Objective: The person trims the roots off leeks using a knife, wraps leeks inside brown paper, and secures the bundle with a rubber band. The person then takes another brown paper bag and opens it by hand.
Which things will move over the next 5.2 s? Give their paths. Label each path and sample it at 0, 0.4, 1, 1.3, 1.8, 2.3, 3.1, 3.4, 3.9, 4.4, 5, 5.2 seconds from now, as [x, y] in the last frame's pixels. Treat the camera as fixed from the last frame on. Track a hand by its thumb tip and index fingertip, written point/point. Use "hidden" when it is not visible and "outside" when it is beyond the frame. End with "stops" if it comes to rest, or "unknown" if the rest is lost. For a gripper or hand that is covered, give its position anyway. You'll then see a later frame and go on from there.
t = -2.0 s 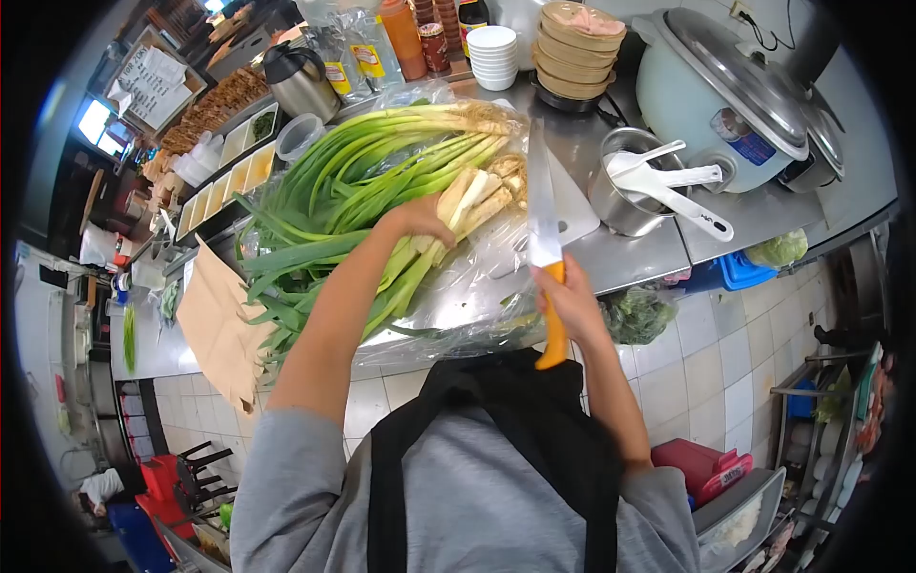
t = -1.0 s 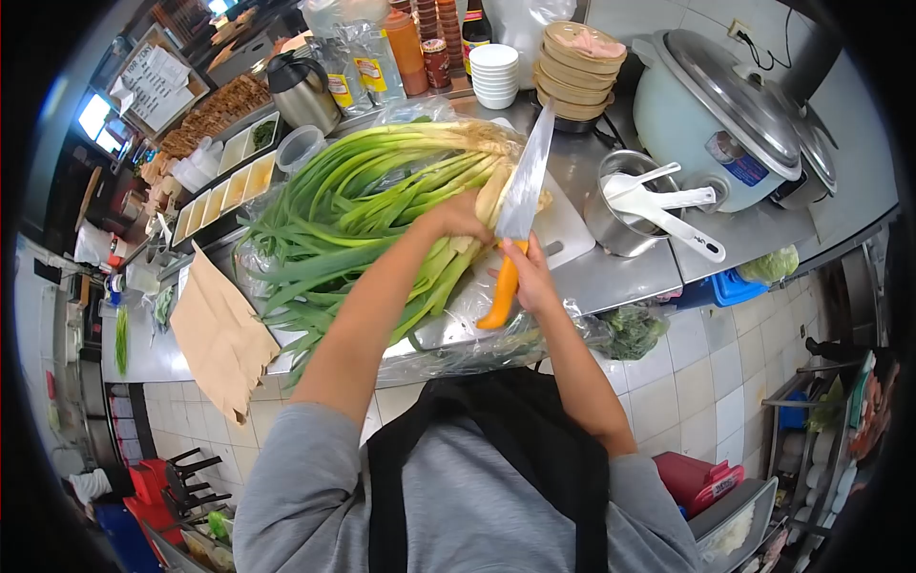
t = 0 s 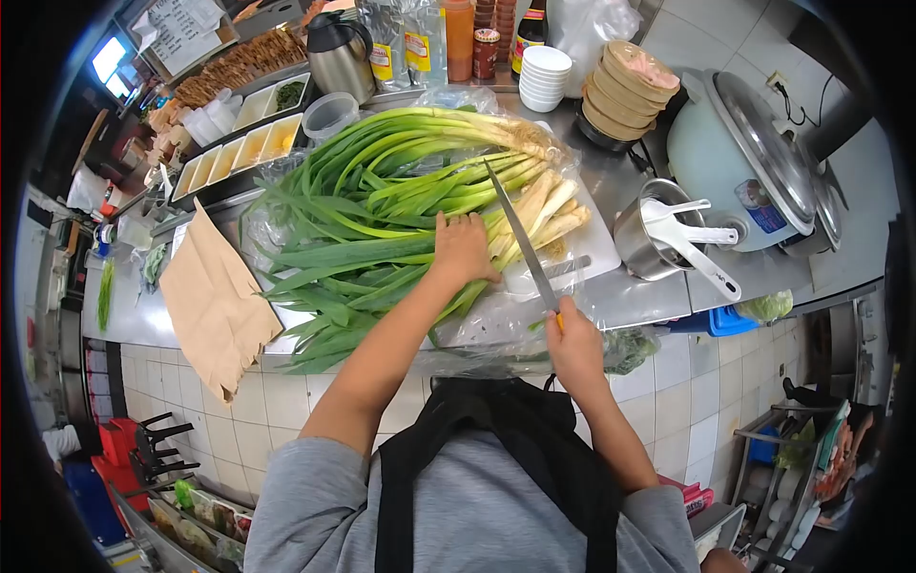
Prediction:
orange-handled knife: [537, 272] [570, 265] [520, 270] [522, 273] [514, 265] [521, 275] [517, 278] [515, 277] [511, 265] [510, 258] stops
bunch of thick leeks: [408, 272] [407, 276] [400, 270] [400, 270] [397, 272] [398, 277] [390, 280] [379, 280] [376, 274] [388, 272] stops
right hand: [551, 315]/[560, 312] [569, 314]/[576, 313] [536, 315]/[544, 314] [538, 320]/[545, 316] [533, 311]/[538, 303] [532, 318]/[541, 315] [538, 328]/[544, 321] [535, 307]/[543, 300] [520, 292]/[530, 287] [519, 282]/[524, 279] [517, 279]/[522, 276] [512, 275]/[518, 273]

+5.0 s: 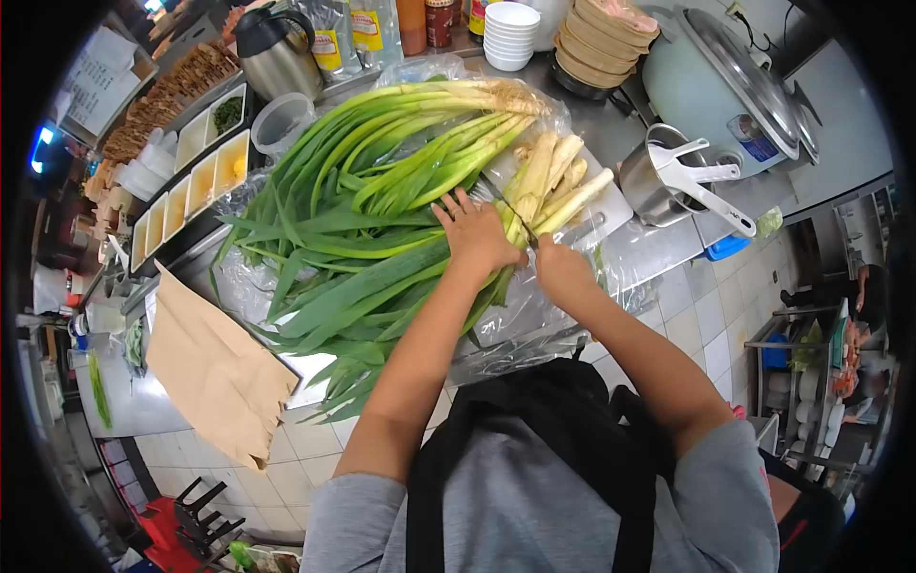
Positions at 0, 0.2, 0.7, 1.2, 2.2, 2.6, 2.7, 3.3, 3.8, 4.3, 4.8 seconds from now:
orange-handled knife: [527, 233] [524, 235] [538, 235] [624, 242] [624, 199] [601, 200] [616, 200] [624, 203] [643, 176] [657, 202] [686, 273]
bunch of thick leeks: [396, 284] [399, 281] [401, 289] [408, 279] [420, 278] [415, 273] [423, 272] [433, 271] stops
pale leek root ends: [551, 183] [551, 183] [551, 183] [551, 183] [551, 183] [551, 183] [551, 183] [571, 185] [560, 176] [555, 176] [576, 171]
clear plastic sheet: [522, 308] [522, 308] [522, 308] [522, 308] [522, 308] [522, 308] [522, 308] [522, 308] [522, 308] [568, 263] [575, 270]
left hand: [518, 261]/[477, 209] [519, 262]/[476, 204] [520, 263]/[481, 201] [521, 270]/[482, 209] [520, 266]/[482, 209] [523, 267]/[481, 210] [531, 267]/[486, 199] [572, 234]/[572, 156] [568, 225]/[548, 160] [599, 202]/[608, 194] [597, 213]/[593, 211]
right hand: [544, 258]/[547, 252] [537, 254]/[542, 250] [544, 248]/[549, 247] [644, 275]/[647, 279] [614, 229]/[624, 223] [609, 236]/[616, 227] [622, 232]/[627, 226] [612, 239]/[627, 224] [633, 224]/[644, 202] [653, 247]/[660, 237] [691, 327]/[696, 322]

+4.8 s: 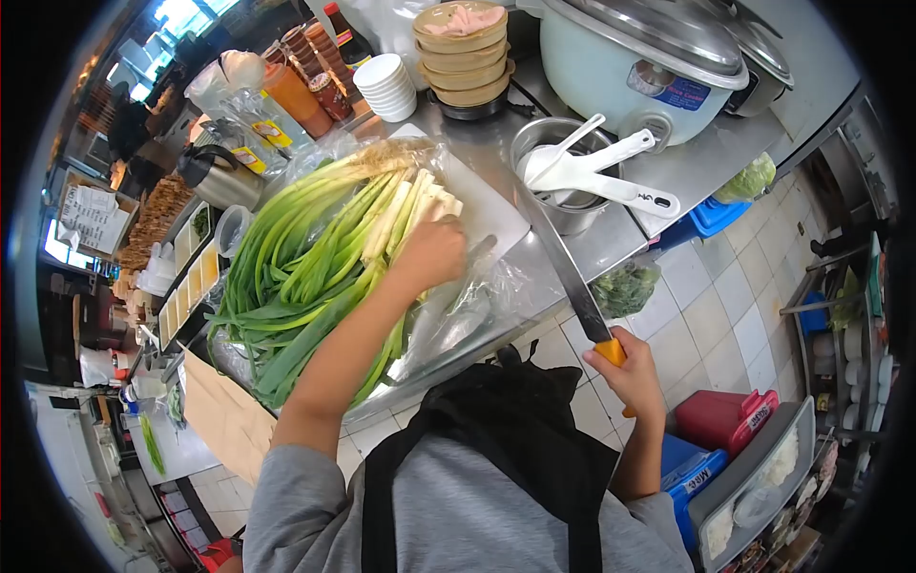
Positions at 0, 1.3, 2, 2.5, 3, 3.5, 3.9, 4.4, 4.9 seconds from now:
orange-handled knife: [575, 291] [463, 273] [494, 241] [505, 239] [485, 206] [474, 185] [504, 177] [464, 206] [456, 215]
pale leek root ends: [434, 215] [405, 245] [414, 228] [418, 227] [408, 239] stops
clear plastic sheet: [465, 308] [429, 328] [429, 328] [429, 328] [452, 314] [451, 303] [465, 282] [465, 302] [465, 302]
left hand: [460, 251]/[461, 249] [417, 240]/[374, 216] [438, 249]/[421, 212] [424, 254]/[427, 244] [458, 211]/[458, 194] [456, 211]/[459, 206] [469, 179]/[474, 174] [355, 213]/[364, 222] [308, 289]/[313, 290]
right hand: [587, 355]/[603, 345] [477, 317]/[481, 314] [496, 297]/[504, 293] [503, 293]/[519, 283] [480, 249]/[500, 236] [482, 229]/[495, 213] [501, 218]/[516, 206] [484, 246]/[498, 219] [479, 247]/[482, 217]

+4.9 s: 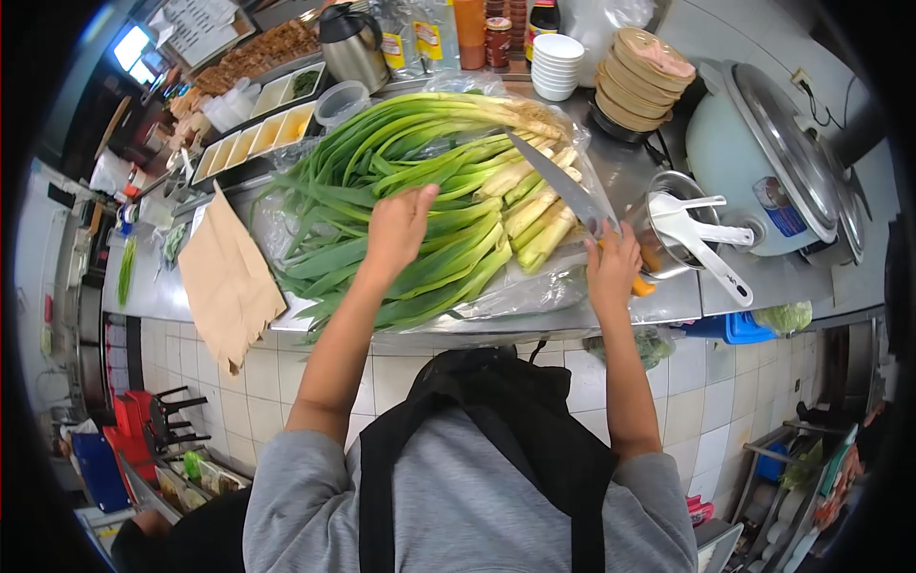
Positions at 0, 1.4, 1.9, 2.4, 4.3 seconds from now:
bunch of thick leeks: [408, 272] [398, 264] [394, 261] [400, 261] [105, 325]
left hand: [435, 192]/[432, 196] [442, 263]/[438, 201] [431, 269]/[429, 212] [446, 252]/[447, 210] unknown
right hand: [588, 245]/[606, 222] [448, 241]/[448, 234] [434, 242]/[448, 222] [451, 230]/[444, 221] unknown

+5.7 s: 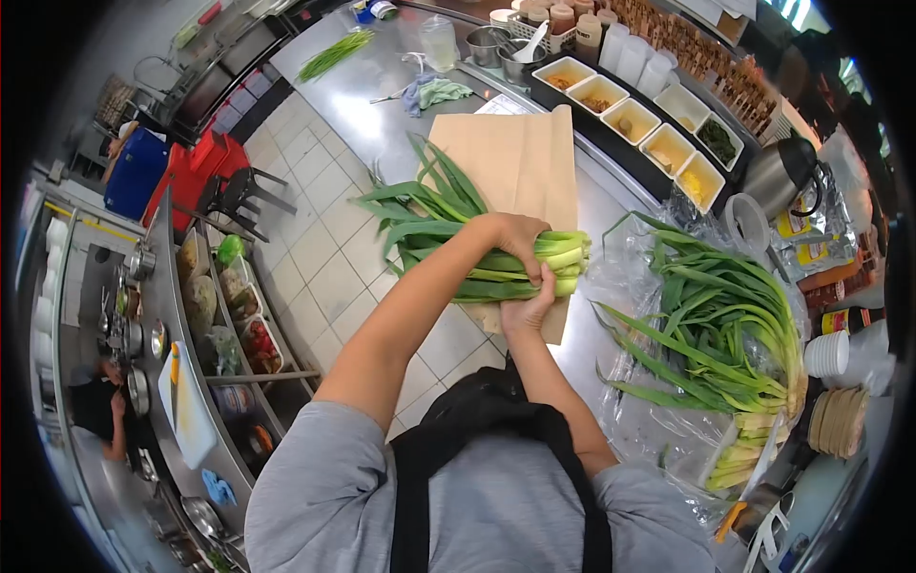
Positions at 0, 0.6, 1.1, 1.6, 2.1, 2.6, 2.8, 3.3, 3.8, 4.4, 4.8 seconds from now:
bunch of thick leeks: [472, 251] [479, 236] [484, 223] [498, 215] [478, 234] [478, 234] [478, 234] [472, 228] [476, 214] [475, 206] [476, 202]
brown paper sheet: [512, 179] [512, 179] [522, 171] [533, 170] [514, 171] [509, 179] [509, 173] [501, 168] [502, 159] [519, 174] [518, 168]
left hand: [539, 284]/[548, 244] [486, 282]/[534, 222] [486, 277]/[540, 218] [444, 310]/[464, 257] [383, 288]/[383, 284] [387, 262]/[392, 250] [388, 294]/[388, 276] [436, 273]/[441, 266] [446, 235]/[443, 233] [465, 205]/[459, 193] [475, 193]/[476, 184]
right hand: [550, 265]/[536, 249] [533, 268]/[542, 278] [477, 285]/[472, 281] [473, 276]/[464, 263] [475, 275]/[469, 266] [479, 285]/[473, 281] [479, 278]/[470, 275] [477, 196]/[491, 183] [443, 177]/[465, 195] [478, 177]/[488, 178] [496, 246]/[503, 172]

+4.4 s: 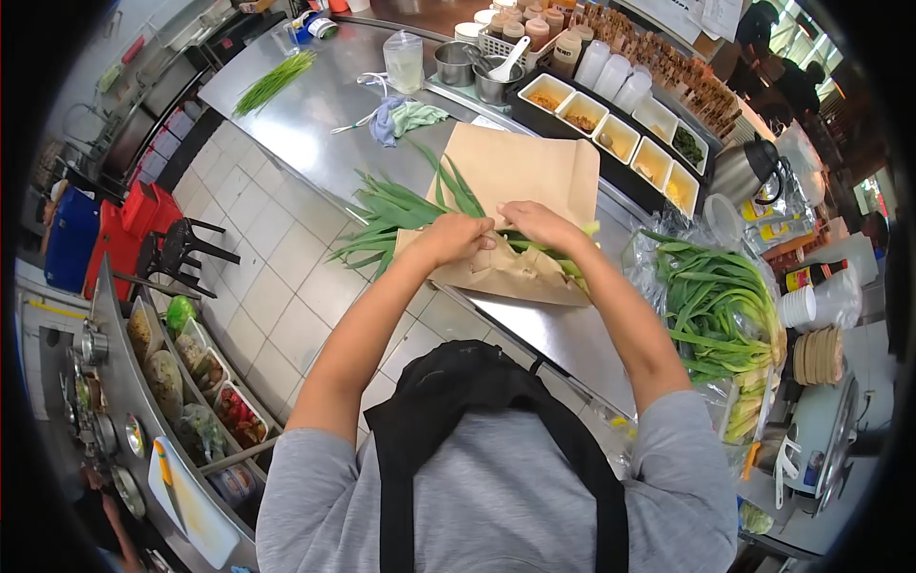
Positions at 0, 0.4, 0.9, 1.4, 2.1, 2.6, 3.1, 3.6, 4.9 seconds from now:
bunch of thick leeks: [465, 236] [465, 232] [443, 268] [468, 267] [504, 255] [502, 262] stops
brown paper sheet: [515, 201] [512, 193] [491, 221] [504, 227] [502, 222] [488, 230] [492, 214] [499, 213] [508, 219]
left hand: [491, 247]/[480, 234] [495, 232]/[490, 220] [400, 278]/[431, 276] [475, 229]/[436, 235] [468, 269]/[469, 254] [385, 186]/[389, 175] [491, 278]/[511, 231] [480, 273]/[493, 239] [482, 241]/[506, 216]
right hand: [500, 216]/[501, 212] [525, 283]/[522, 207] [520, 302]/[511, 252] [516, 311]/[503, 269] [518, 306]/[501, 232] [520, 297]/[500, 250] [521, 283]/[503, 245] [526, 291]/[515, 234] [506, 260]/[523, 229]

